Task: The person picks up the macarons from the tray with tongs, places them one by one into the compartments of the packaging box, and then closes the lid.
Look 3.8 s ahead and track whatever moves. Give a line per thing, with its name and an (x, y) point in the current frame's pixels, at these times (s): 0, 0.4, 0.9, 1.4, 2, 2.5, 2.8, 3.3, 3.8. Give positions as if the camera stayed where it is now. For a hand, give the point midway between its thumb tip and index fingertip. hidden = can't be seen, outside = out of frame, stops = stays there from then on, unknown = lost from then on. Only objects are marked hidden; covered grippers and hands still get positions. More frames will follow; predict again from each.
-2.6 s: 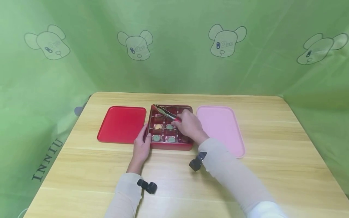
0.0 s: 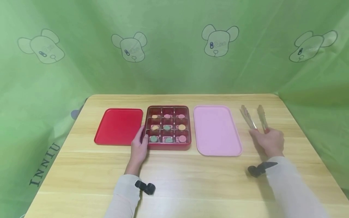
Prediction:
left hand: (155, 129) (154, 129) (155, 129) (152, 123) (125, 114) (113, 118) (112, 121) (112, 123) (109, 122)
right hand: (263, 132) (266, 133) (266, 126) (241, 113) (181, 114) (151, 117) (144, 118) (142, 121) (140, 122)

